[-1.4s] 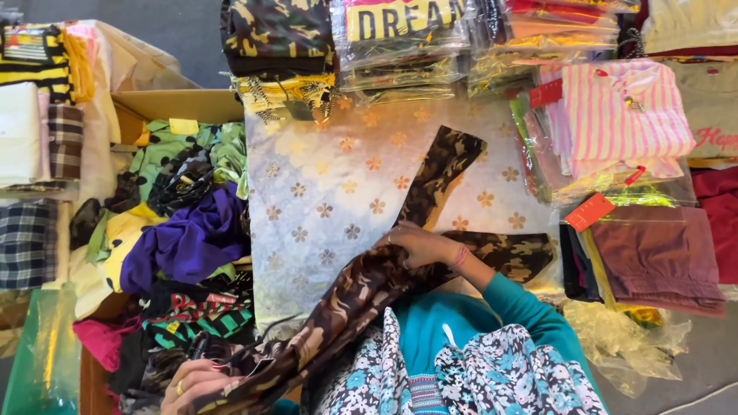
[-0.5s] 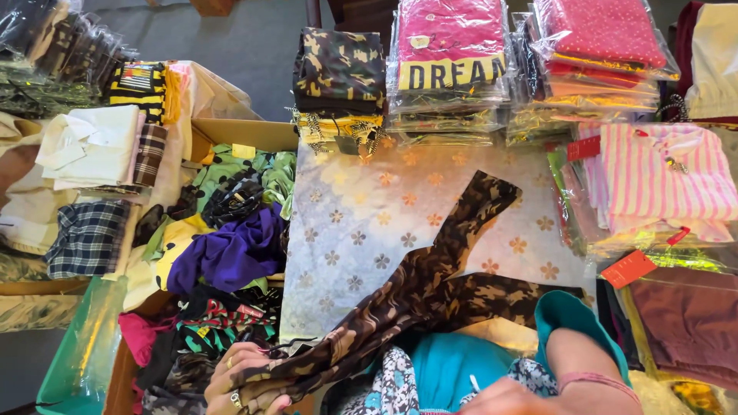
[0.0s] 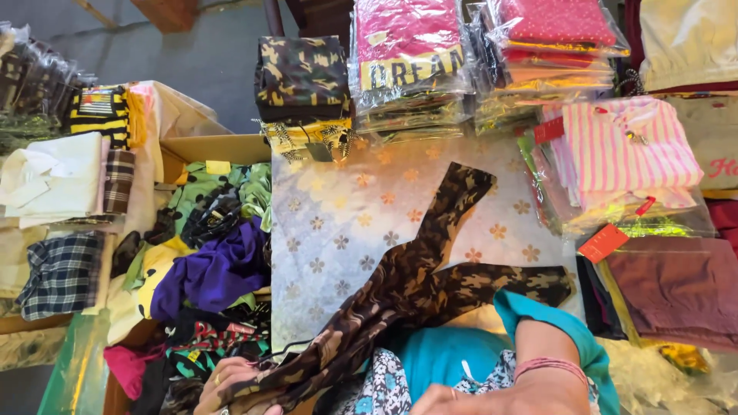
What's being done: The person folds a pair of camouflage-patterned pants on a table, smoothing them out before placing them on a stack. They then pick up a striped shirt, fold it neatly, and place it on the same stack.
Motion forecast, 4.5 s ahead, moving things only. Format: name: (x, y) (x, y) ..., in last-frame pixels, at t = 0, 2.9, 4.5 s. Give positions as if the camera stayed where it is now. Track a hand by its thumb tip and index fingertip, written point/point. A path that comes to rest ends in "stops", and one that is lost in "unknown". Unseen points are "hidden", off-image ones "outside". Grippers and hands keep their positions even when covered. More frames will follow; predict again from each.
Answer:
brown camouflage pants: (392, 294) (314, 318) (314, 315)
left hand: (281, 399)/(263, 373) outside outside
right hand: outside (491, 165)/(501, 153) (451, 199)/(440, 191)

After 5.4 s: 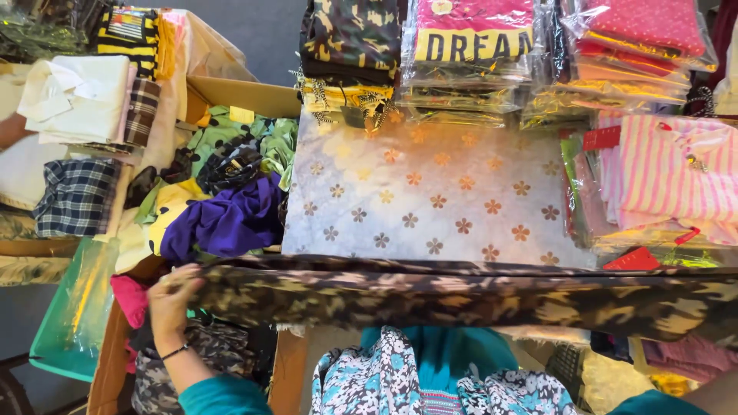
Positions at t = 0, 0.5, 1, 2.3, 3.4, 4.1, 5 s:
brown camouflage pants: (461, 297) (506, 296) (447, 309) (453, 251) (448, 264) (421, 261) (437, 270)
left hand: (199, 282)/(195, 270) (295, 325)/(302, 308) (200, 287)/(200, 279) (284, 262)/(283, 254) (383, 295)/(383, 284) (413, 244)/(412, 235) (385, 249)/(388, 228)

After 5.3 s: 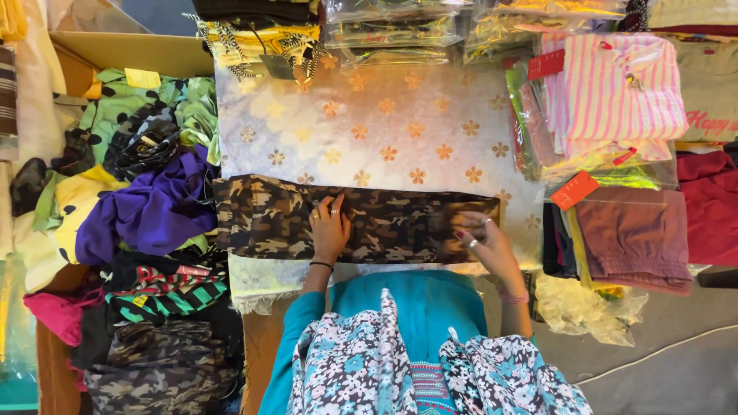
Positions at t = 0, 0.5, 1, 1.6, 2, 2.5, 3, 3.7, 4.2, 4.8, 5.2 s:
brown camouflage pants: (375, 224) (372, 228) (366, 222) (370, 227) (369, 227) (367, 226) (368, 228) (371, 225) (395, 230) (369, 230) (367, 227)
left hand: (343, 214)/(340, 193) (345, 219)/(341, 197) (344, 215)/(339, 193) (349, 219)/(346, 198) (345, 218)/(341, 197) (345, 217)/(341, 197) (344, 217)/(341, 198) (347, 218)/(342, 196) (371, 206)/(378, 199) (371, 209)/(365, 202) (375, 214)/(359, 206)
right hand: (467, 230)/(474, 213) (472, 212)/(496, 204) (413, 230)/(427, 205) (456, 215)/(477, 206) (465, 215)/(487, 212) (417, 239)/(416, 232) (422, 241)/(423, 230) (483, 208)/(494, 205) (510, 206)/(524, 198) (410, 237)/(414, 220) (406, 231)/(409, 202)

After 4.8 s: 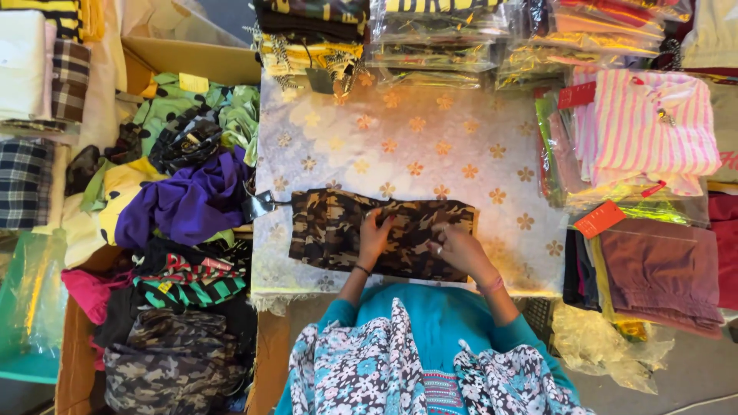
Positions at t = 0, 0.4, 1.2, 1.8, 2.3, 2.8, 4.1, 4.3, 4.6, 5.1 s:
brown camouflage pants: (390, 236) (388, 234) (385, 232) (387, 234) (388, 233) (385, 232) (427, 233) (420, 231) (419, 202) outside
left hand: (393, 217)/(388, 210) (397, 223)/(381, 214) (392, 230)/(383, 210) (322, 236)/(289, 229) (309, 221)/(298, 220) (310, 212)/(292, 206) (416, 255)/(409, 222) (376, 235)/(361, 212) (324, 235)/(301, 222) (323, 235)/(301, 223)
right hand: (430, 246)/(435, 231) (426, 240)/(432, 212) (403, 253)/(395, 220) (396, 258)/(388, 224) (401, 261)/(392, 227) (393, 264)/(381, 229) (446, 237)/(446, 227) (445, 241)/(448, 222) (443, 204)/(437, 177) outside

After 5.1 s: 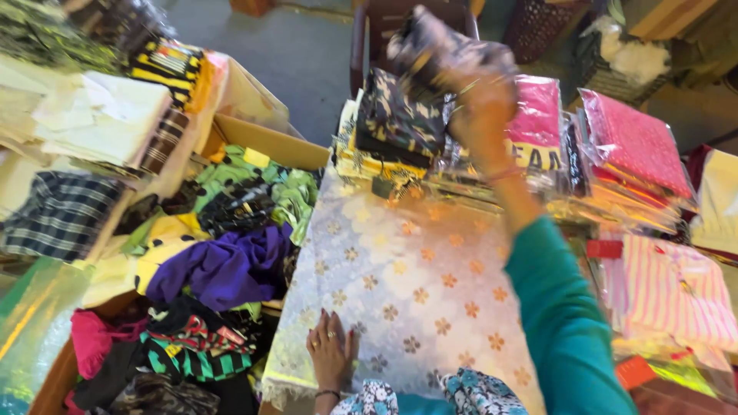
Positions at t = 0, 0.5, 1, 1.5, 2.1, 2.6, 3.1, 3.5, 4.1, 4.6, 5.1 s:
brown camouflage pants: (447, 60) (395, 115) stops
red, green and white striped shirt: (198, 334) (198, 334) (198, 334) (198, 334) (202, 324) (238, 315) (330, 323) (335, 318) (445, 361) (456, 379) (513, 345)
left hand: (349, 331)/(331, 313) (351, 330)/(332, 312) (347, 327)/(330, 311) (260, 318)/(238, 311) (217, 316)/(205, 312) (306, 298)/(300, 300) (362, 322)/(349, 304) (372, 322)/(372, 318) (435, 382)/(426, 364) (435, 380)/(437, 362) (374, 344)/(369, 337)
right hand: (463, 98)/(446, 74) (397, 158)/(376, 129) (414, 244)/(414, 218) (449, 337)/(451, 313) (454, 342)/(457, 317) (450, 335)/(453, 312) (444, 329)/(448, 307) (439, 328)/(444, 306) (486, 324)/(483, 316) (477, 387)/(463, 363) (630, 351)/(630, 338)

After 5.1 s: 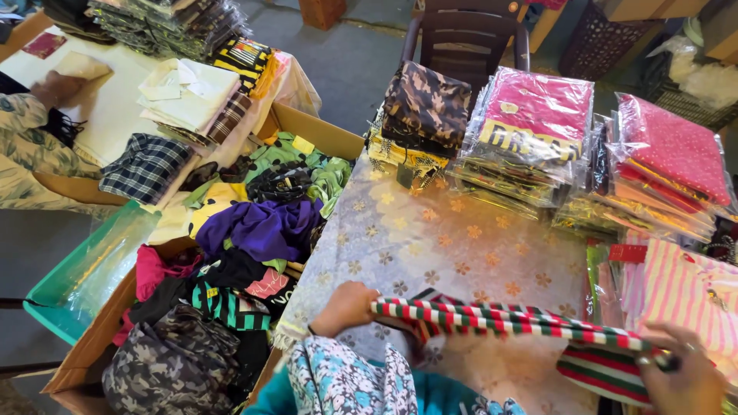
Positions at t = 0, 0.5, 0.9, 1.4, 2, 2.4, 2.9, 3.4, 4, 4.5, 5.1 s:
red, green and white striped shirt: (507, 323) (511, 226) (457, 258) (455, 278) (446, 297) (452, 286) (451, 292) (446, 303) stops
left hand: (378, 315)/(374, 307) (390, 197)/(386, 182) (361, 288)/(368, 277) (355, 296)/(365, 288) (335, 342)/(344, 332) (370, 291)/(367, 277) (353, 279)/(355, 261) (359, 285)/(346, 273) (363, 280)/(361, 265) (374, 312)/(368, 285) (376, 252)/(361, 243)
right hand: (634, 353)/(635, 339) (645, 277)/(653, 280) (529, 343)/(526, 330) (525, 367)/(524, 354) (521, 407)/(517, 396) (535, 387)/(533, 381) (532, 373)/(532, 373) (517, 379)/(530, 388) (515, 380)/(529, 387) (517, 366)/(540, 360) (493, 353)/(513, 335)

